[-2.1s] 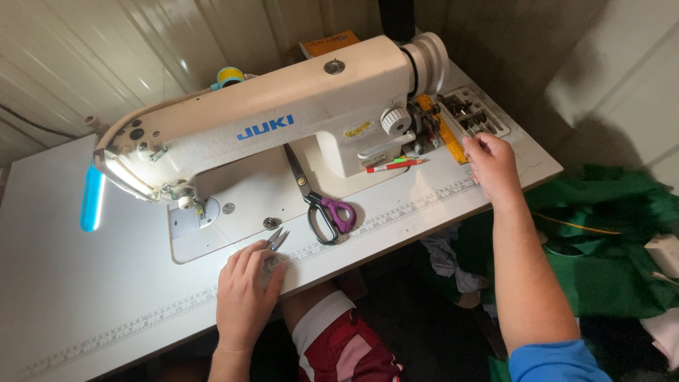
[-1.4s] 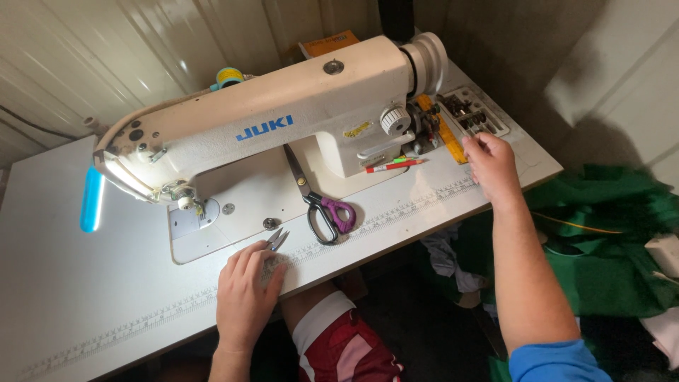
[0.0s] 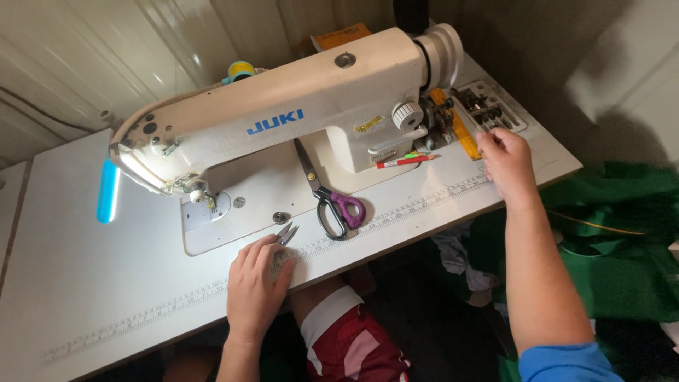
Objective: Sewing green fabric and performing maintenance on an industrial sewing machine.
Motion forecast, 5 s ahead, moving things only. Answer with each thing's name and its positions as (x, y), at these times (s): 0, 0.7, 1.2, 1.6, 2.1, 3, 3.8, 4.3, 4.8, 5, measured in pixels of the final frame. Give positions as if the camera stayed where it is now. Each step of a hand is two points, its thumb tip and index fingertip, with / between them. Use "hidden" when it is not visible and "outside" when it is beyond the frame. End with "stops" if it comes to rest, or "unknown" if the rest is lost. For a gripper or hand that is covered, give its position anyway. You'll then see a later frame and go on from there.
small thread snips: (281, 240) (281, 240) (281, 240) (281, 240) (281, 240) (281, 240) (281, 240) (281, 240) (275, 231) (289, 192)
left hand: (292, 262)/(283, 251) (292, 262)/(283, 252) (290, 261)/(281, 252) (289, 262)/(279, 251) (287, 262)/(278, 250) (288, 261)/(279, 251) (288, 262)/(278, 250) (307, 293)/(284, 249) (281, 245)/(265, 223) (285, 203)/(280, 198)

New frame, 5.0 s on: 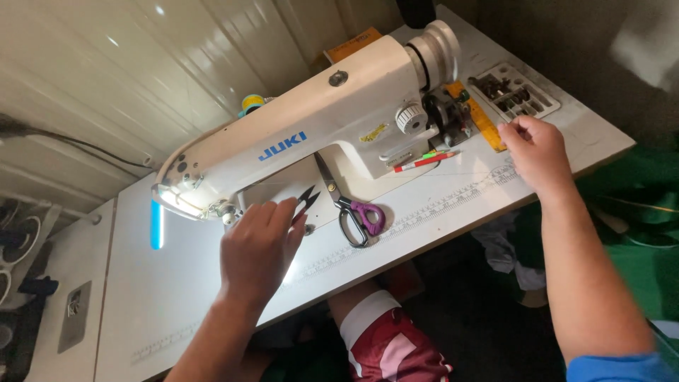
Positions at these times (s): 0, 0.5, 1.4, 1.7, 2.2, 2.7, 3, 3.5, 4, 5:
small thread snips: (300, 207) (370, 191) (431, 185) (451, 183) (283, 266) (295, 270) stops
small dark screwdriver: (522, 132) (528, 132) hidden hidden hidden hidden (542, 97) (538, 104) (519, 111) (533, 97)
left hand: (298, 217)/(291, 214) (367, 199)/(358, 202) (454, 109)/(463, 115) (438, 188)/(436, 188) (284, 272)/(272, 262) (299, 278)/(290, 268) stops
right hand: (500, 128)/(500, 146) (505, 127)/(505, 142) (545, 126)/(532, 147) (552, 114)/(547, 116) (453, 97)/(458, 93) (516, 66)/(523, 77) (527, 102)/(526, 93) (523, 105)/(524, 98) (510, 113)/(516, 104) (521, 98)/(517, 92)

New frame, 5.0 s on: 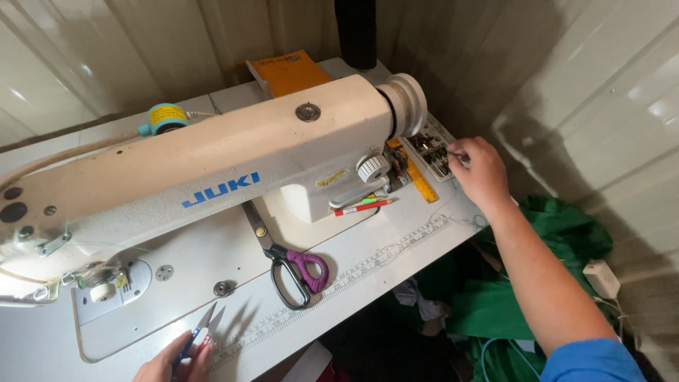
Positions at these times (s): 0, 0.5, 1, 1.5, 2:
small dark screwdriver: (462, 158) (430, 155) (434, 157) (425, 197) (402, 217)
right hand: (452, 157)/(448, 151) (425, 164)/(425, 154) (426, 161)/(427, 158) (421, 194)/(423, 192) (396, 230)/(390, 204)

